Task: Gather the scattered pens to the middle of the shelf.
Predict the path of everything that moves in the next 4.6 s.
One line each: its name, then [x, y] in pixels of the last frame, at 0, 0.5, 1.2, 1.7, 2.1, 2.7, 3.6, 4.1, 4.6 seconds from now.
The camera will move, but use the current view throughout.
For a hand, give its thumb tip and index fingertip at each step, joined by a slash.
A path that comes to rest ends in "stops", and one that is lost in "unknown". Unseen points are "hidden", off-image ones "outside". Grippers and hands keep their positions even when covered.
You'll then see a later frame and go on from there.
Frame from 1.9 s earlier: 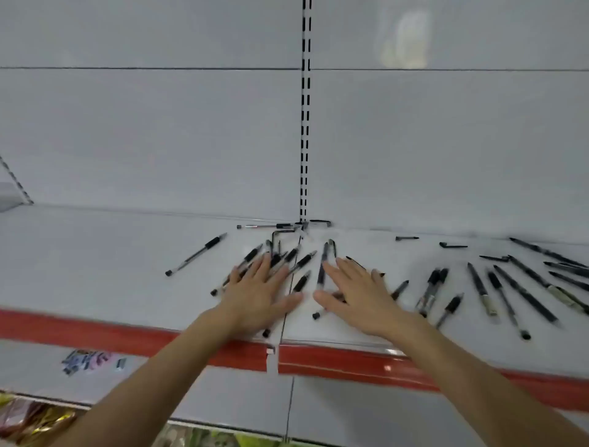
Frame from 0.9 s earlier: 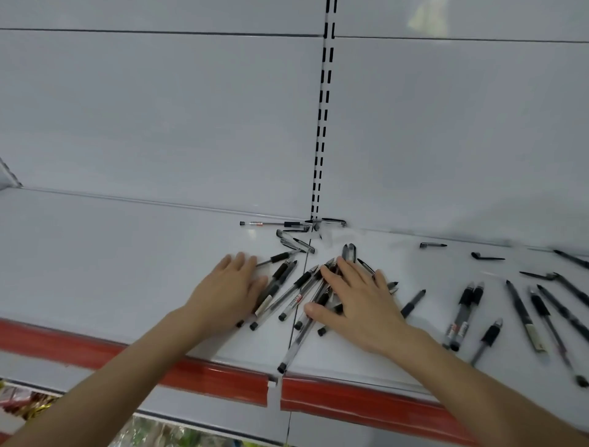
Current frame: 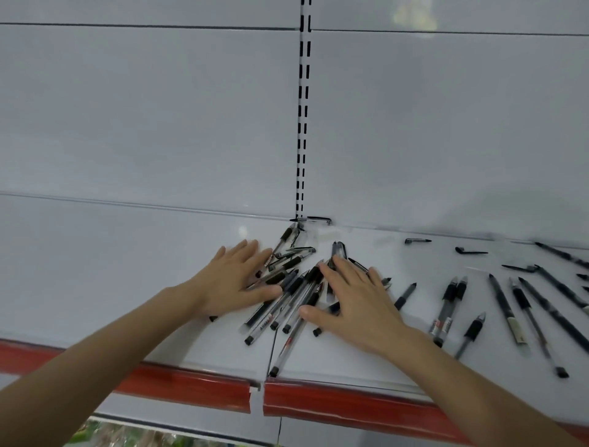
bunch of black pens: [290, 293] [314, 296] [378, 294] [374, 297] [379, 296] [438, 306] [469, 306] [468, 304] [476, 307]
left hand: [280, 292]/[271, 246] [311, 326]/[294, 260] [381, 285]/[374, 254] [335, 244]/[328, 239] [373, 253]/[356, 234] [462, 318]/[410, 262] [536, 342]/[457, 269] [535, 337]/[459, 267] [502, 307]/[452, 261]
right hand: [298, 313]/[316, 257] [375, 320]/[393, 273] [366, 305]/[383, 266] [369, 302]/[392, 265] [388, 313]/[412, 273] [461, 316]/[466, 276] [555, 298]/[554, 278] [554, 283]/[551, 277] [505, 306]/[506, 304]

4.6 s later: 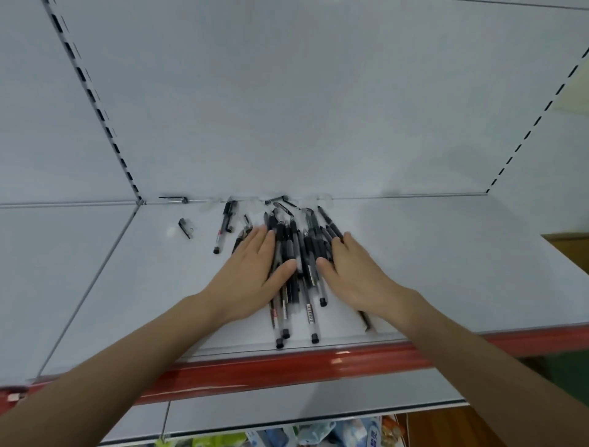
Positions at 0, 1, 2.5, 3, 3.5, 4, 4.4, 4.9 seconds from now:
bunch of black pens: [294, 263] [277, 254] [307, 258] [311, 260] [314, 258] [321, 253] [327, 258] [360, 250]
left hand: [298, 258]/[274, 223] [198, 198]/[188, 192] [289, 198]/[278, 199] [285, 197]/[273, 200] [297, 189]/[296, 189] [280, 213]/[267, 199] [309, 235]/[276, 213] [342, 243]/[316, 207]
right hand: [319, 257]/[330, 255] [305, 253]/[326, 220] [310, 196]/[305, 197] [380, 192]/[380, 196] [365, 187]/[366, 205] [368, 204]/[362, 193] [350, 234]/[354, 215] [369, 231]/[368, 212]

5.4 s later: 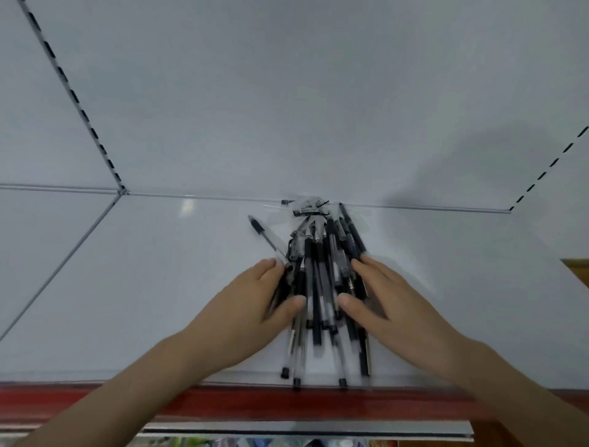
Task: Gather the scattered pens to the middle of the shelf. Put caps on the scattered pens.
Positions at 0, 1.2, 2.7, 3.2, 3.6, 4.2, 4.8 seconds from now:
clear pen with black grip: [271, 241] [256, 253] [240, 153] [293, 142] [284, 182] [193, 241] [154, 305]
clear pen cap with black clip: hidden [346, 241] [343, 145] [353, 142] [329, 167] [213, 224] [230, 231]
left hand: [314, 296]/[297, 257] [267, 233]/[236, 244] [251, 183]/[253, 197] [291, 180]/[291, 192] [285, 194]/[288, 212] [202, 243]/[192, 236] [271, 278]/[251, 290]
right hand: [338, 293]/[345, 245] [330, 246]/[334, 243] [354, 136]/[347, 118] [347, 137]/[343, 121] [323, 160]/[316, 158] [307, 247]/[308, 238] [277, 264]/[269, 264]

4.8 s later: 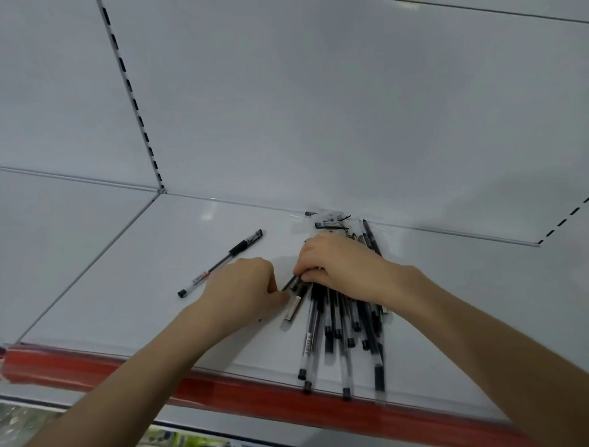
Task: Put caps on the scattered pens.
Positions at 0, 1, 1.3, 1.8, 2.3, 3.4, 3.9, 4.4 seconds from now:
clear pen with black grip: [287, 287] [279, 218] [294, 217] [294, 237] [266, 246] hidden hidden hidden
clear pen cap with black clip: hidden [349, 169] [343, 160] [320, 200] [292, 221] [270, 233] stops
dark pen with label: hidden [410, 286] [410, 286] [410, 286] hidden [491, 299] [482, 248] [400, 224]
translucent pen cap: hidden hidden hidden hidden hidden [397, 236] [394, 196] [353, 183]
left hand: [290, 283]/[270, 293] [270, 233]/[290, 235] [282, 234]/[298, 237] [286, 240]/[305, 243] [259, 244]/[257, 246] [390, 239]/[390, 242] [402, 178]/[410, 179] [353, 162]/[360, 170]
right hand: [297, 271]/[289, 270] [348, 167]/[350, 146] [350, 148]/[348, 135] [329, 186]/[324, 180] [411, 244]/[410, 233] [478, 283]/[472, 279] [465, 257]/[458, 255] [387, 239]/[379, 242]

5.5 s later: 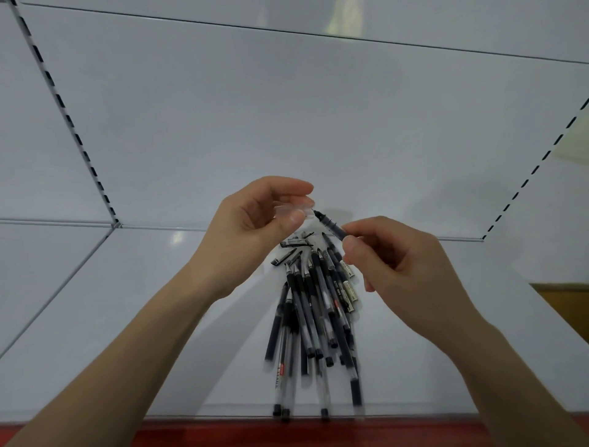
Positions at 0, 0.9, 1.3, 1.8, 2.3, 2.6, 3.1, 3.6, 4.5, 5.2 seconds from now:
dark pen with label: [341, 233] [317, 246] [194, 303] [228, 324] stops
translucent pen cap: [293, 210] [295, 215] [207, 257] hidden hidden hidden hidden hidden hidden hidden
clear pen with black grip: hidden hidden hidden [301, 290] [334, 284] [354, 254] [352, 266] [333, 280] [190, 360] [190, 360]
clear pen cap with black clip: hidden hidden hidden hidden [294, 244] [305, 236] [291, 239] [293, 250] hidden hidden
clear pen with black grip: hidden hidden hidden hidden hidden hidden hidden hidden [299, 288] [224, 275]
left hand: [304, 215]/[315, 190] [301, 211]/[312, 194] [217, 243]/[216, 238] [244, 243]/[242, 237] [289, 245]/[289, 239] [300, 240]/[307, 235] [308, 244]/[318, 235] [309, 252]/[312, 251] [259, 252]/[253, 269] [237, 255]/[240, 272]
right hand: [338, 239]/[334, 242] [320, 249]/[312, 256] [301, 287]/[303, 295] [310, 300]/[325, 304] [327, 281]/[320, 289] [358, 264]/[345, 270] [355, 274]/[352, 286] [341, 281]/[325, 297] [303, 298]/[303, 297] [292, 274]/[287, 269]

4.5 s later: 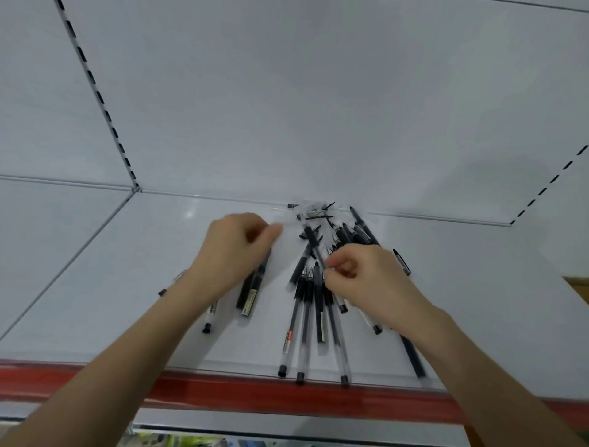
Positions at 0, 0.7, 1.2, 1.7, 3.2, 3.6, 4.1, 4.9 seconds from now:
clear pen with black grip: [319, 258] [246, 240] [293, 189] [281, 207] [240, 245] stops
clear pen cap with black clip: hidden [311, 246] [328, 127] [301, 175] hidden hidden hidden [255, 220]
clear pen with black grip: [292, 325] [292, 325] [292, 325] [292, 325] [286, 245] [296, 226] [283, 235] [176, 256]
clear pen cap with black clip: hidden hidden hidden hidden [322, 177] [328, 177] [308, 201] [171, 226]
left hand: [279, 220]/[272, 238] [258, 221]/[259, 239] [298, 196]/[306, 209] [287, 207]/[298, 224] [285, 252]/[277, 260] [294, 233]/[290, 242] [280, 238]/[278, 245] [273, 291]/[264, 292]
right hand: [321, 269]/[321, 269] [309, 247]/[304, 242] [334, 126]/[333, 102] [310, 165]/[302, 155] [329, 167]/[326, 154] [337, 166]/[333, 151] [321, 196]/[315, 184] [329, 215]/[323, 214]

